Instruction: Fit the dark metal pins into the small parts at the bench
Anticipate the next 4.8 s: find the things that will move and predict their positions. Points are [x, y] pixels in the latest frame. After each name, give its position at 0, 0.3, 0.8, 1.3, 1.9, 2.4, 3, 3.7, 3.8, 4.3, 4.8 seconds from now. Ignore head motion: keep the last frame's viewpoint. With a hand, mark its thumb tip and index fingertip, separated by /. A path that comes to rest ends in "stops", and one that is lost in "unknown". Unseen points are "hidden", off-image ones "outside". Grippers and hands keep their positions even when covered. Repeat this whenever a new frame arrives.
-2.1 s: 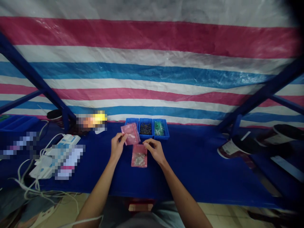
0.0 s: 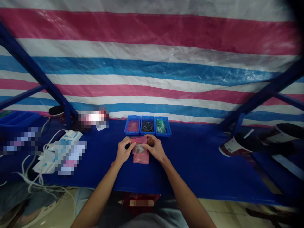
pink plastic bag of small parts: [139, 144] [141, 145] [141, 143] [139, 140] [140, 139] [137, 141] [131, 123] [134, 126] stops
left hand: [135, 143]/[136, 145] [138, 146]/[136, 146] [138, 145]/[137, 147] [137, 144]/[136, 148] [137, 144]/[135, 149] [136, 145]/[136, 147] [130, 124]/[128, 127] [134, 127]/[133, 124] [132, 127]/[133, 123] [138, 142]/[140, 140] [137, 142]/[137, 142]
right hand: [142, 145]/[143, 138] [143, 143]/[141, 143] [141, 144]/[141, 145] [139, 145]/[141, 147] [139, 145]/[139, 143] [138, 147]/[139, 149] [145, 140]/[145, 143] [145, 140]/[146, 140] [144, 142]/[145, 141] [144, 141]/[146, 144] [143, 142]/[143, 140]

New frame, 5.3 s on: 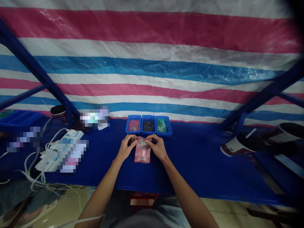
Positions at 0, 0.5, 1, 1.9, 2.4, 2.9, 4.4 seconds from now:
pink plastic bag of small parts: [143, 148] [141, 141] [141, 139] [142, 141] [141, 141] [140, 145] [135, 125]
left hand: [137, 140]/[138, 138] [137, 141]/[136, 145] [138, 142]/[135, 147] [140, 144]/[140, 147] [140, 145]/[140, 145] [138, 143]/[134, 150] [133, 129]/[133, 123]
right hand: [145, 140]/[146, 140] [143, 144]/[146, 131] [143, 143]/[147, 129] [142, 145]/[142, 148] unknown

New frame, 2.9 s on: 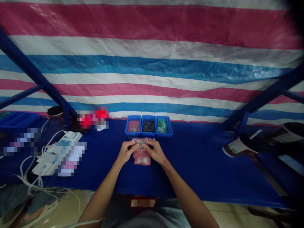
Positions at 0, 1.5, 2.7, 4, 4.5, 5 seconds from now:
pink plastic bag of small parts: [140, 147] [134, 126] stops
pink plastic bag of small parts: [143, 160] [143, 160] [146, 151] [142, 143] stops
left hand: [138, 145]/[133, 152] [133, 130]/[132, 123] [140, 146]/[138, 147] [139, 144]/[137, 146] stops
right hand: [142, 145]/[144, 151] [146, 146]/[148, 144] [150, 140]/[151, 141] [142, 145]/[142, 145] [142, 146]/[141, 143] [142, 145]/[141, 143]

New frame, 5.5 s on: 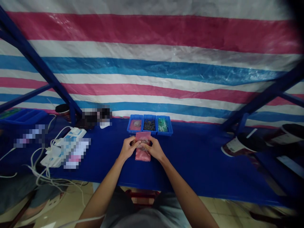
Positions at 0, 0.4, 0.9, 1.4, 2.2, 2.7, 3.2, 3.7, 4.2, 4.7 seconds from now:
pink plastic bag of small parts: [143, 141] [133, 123] [136, 123] stops
pink plastic bag of small parts: [143, 155] [143, 155] [143, 155] [143, 155] [143, 155] [143, 155] [143, 146] [142, 143] [142, 139] [142, 139]
left hand: [140, 141]/[139, 144] [132, 128]/[131, 129] [136, 126]/[134, 115] [137, 127]/[138, 125] [139, 136]/[140, 137] [140, 138]/[140, 139] [140, 139]/[141, 138] [140, 139]/[138, 142] [141, 141]/[137, 146] [141, 141]/[137, 146]
right hand: [142, 144]/[141, 140] [151, 135]/[150, 136] [155, 132]/[153, 136] [148, 140]/[148, 139] [149, 142]/[149, 140] [150, 142]/[150, 140] [149, 139]/[149, 137] [143, 145]/[143, 139] [144, 143]/[143, 140] [144, 143]/[142, 144]

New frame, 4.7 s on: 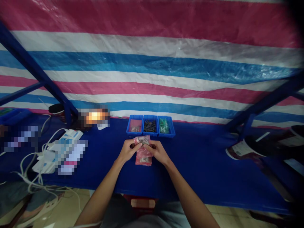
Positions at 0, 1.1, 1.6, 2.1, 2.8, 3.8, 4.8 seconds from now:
pink plastic bag of small parts: [143, 146] [141, 146] [142, 146] [142, 147] [143, 147] [143, 147] [136, 125]
left hand: [142, 145]/[137, 150] [142, 145]/[141, 147] [143, 146]/[143, 146] [141, 143]/[140, 144] [140, 142]/[139, 148] [143, 146]/[141, 148] [136, 124]/[133, 113]
right hand: [144, 147]/[142, 148] [144, 147]/[142, 150] [144, 148]/[144, 150] [144, 150]/[143, 150] [146, 145]/[145, 148] [146, 146]/[144, 146] [152, 137]/[154, 143]

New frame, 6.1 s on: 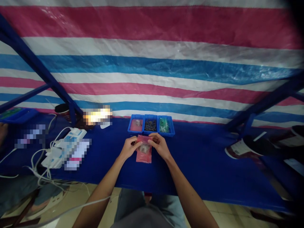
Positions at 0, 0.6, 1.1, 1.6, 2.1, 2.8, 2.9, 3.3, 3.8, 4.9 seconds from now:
pink plastic bag of small parts: [144, 146] [142, 138] [141, 140] [142, 141] [142, 142] [140, 140] [140, 140] [142, 141] [139, 140] [138, 132]
left hand: [142, 142]/[140, 145] [141, 143]/[138, 146] [142, 143]/[141, 144] [143, 146]/[142, 142] [143, 145]/[142, 143] [141, 143]/[142, 146] [141, 143]/[142, 146] [140, 142]/[143, 141] [141, 144]/[140, 147] [136, 136]/[135, 138]
right hand: [148, 141]/[149, 139] [143, 144]/[145, 147] [143, 145]/[144, 147] [144, 145]/[145, 147] [145, 145]/[144, 143] [142, 144]/[146, 151] [142, 145]/[144, 149] [143, 145]/[142, 143] [143, 144]/[145, 148] [146, 140]/[146, 141]

